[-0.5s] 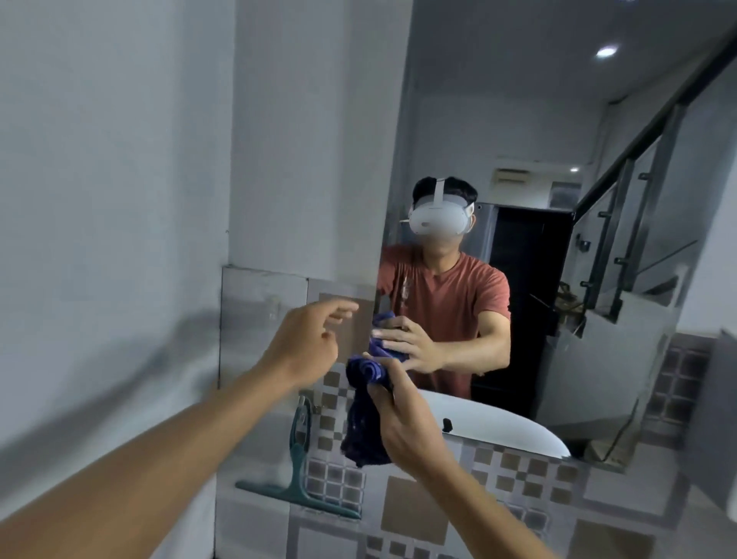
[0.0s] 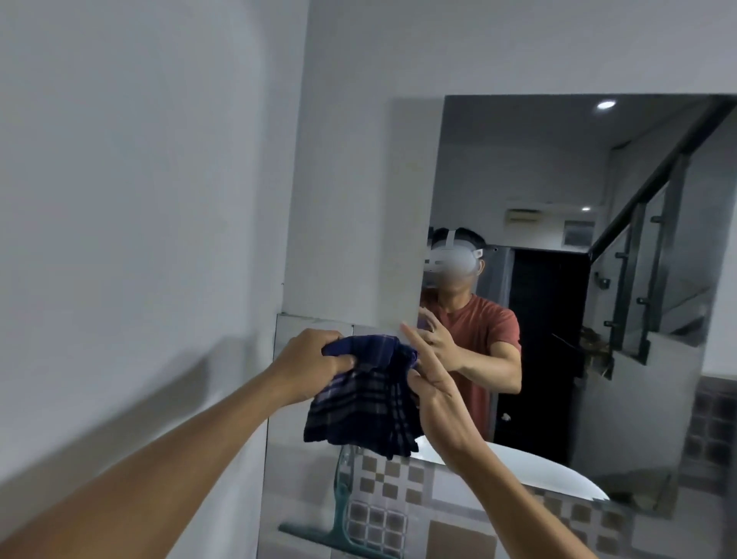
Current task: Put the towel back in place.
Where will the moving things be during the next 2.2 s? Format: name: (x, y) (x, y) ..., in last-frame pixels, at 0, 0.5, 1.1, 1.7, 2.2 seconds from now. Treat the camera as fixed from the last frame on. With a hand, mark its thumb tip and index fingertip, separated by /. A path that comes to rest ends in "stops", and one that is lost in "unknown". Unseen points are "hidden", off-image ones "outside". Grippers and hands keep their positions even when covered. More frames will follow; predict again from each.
dark blue plaid towel: (366, 394) (324, 347) (322, 336) (321, 351) (322, 357)
left hand: (350, 361)/(340, 370) (322, 307)/(323, 306) (306, 297)/(310, 300) (300, 322)/(304, 302) (312, 337)/(321, 318)
right hand: (413, 375)/(398, 330) (365, 320)/(344, 301) (342, 315)/(338, 308) (340, 331)/(334, 322) (331, 346)/(327, 321)

